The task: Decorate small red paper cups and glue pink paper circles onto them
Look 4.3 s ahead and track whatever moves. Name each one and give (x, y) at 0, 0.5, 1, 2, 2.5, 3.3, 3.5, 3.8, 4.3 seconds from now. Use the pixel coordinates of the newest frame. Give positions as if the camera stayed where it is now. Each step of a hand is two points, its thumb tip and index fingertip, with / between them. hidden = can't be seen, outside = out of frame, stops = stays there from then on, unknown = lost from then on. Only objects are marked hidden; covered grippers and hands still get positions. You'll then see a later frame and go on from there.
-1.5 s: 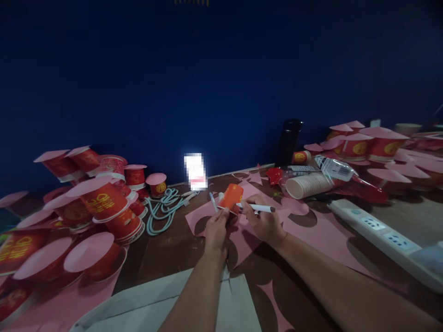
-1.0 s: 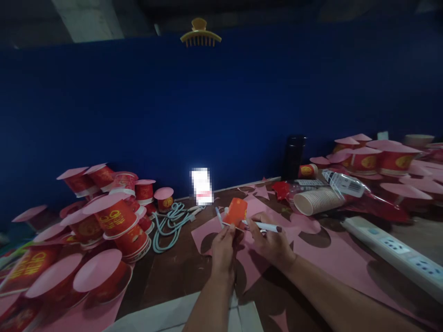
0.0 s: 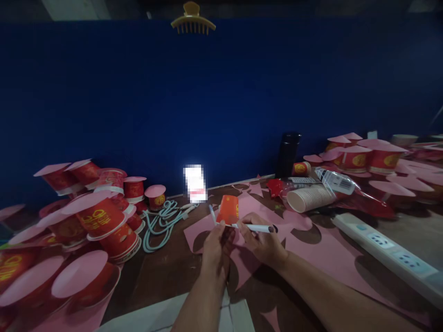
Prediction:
right hand: (239, 225)/(238, 227) (242, 221)/(241, 220) (242, 221)/(242, 220) (240, 223)/(240, 223) (240, 223)/(240, 223) (243, 221)/(243, 219) (242, 221)/(242, 221) (239, 225)/(239, 225) (241, 222)/(241, 220)

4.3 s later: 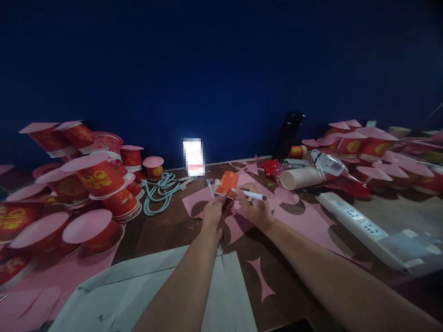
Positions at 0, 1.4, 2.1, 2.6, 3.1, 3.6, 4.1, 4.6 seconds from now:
small red paper cup: (228, 184) (196, 201) (191, 207) (190, 206) (192, 204) (230, 172) (233, 173) (234, 173)
white marker pen: (249, 194) hidden (248, 191) (250, 191) (246, 193) (260, 179) (256, 184) (255, 184)
left hand: (229, 192)/(229, 195) (194, 213)/(197, 216) (191, 214)/(193, 221) (190, 214)/(192, 220) (188, 215)/(194, 219) (228, 182)/(228, 182) (231, 182)/(231, 182) (233, 183)/(232, 182)

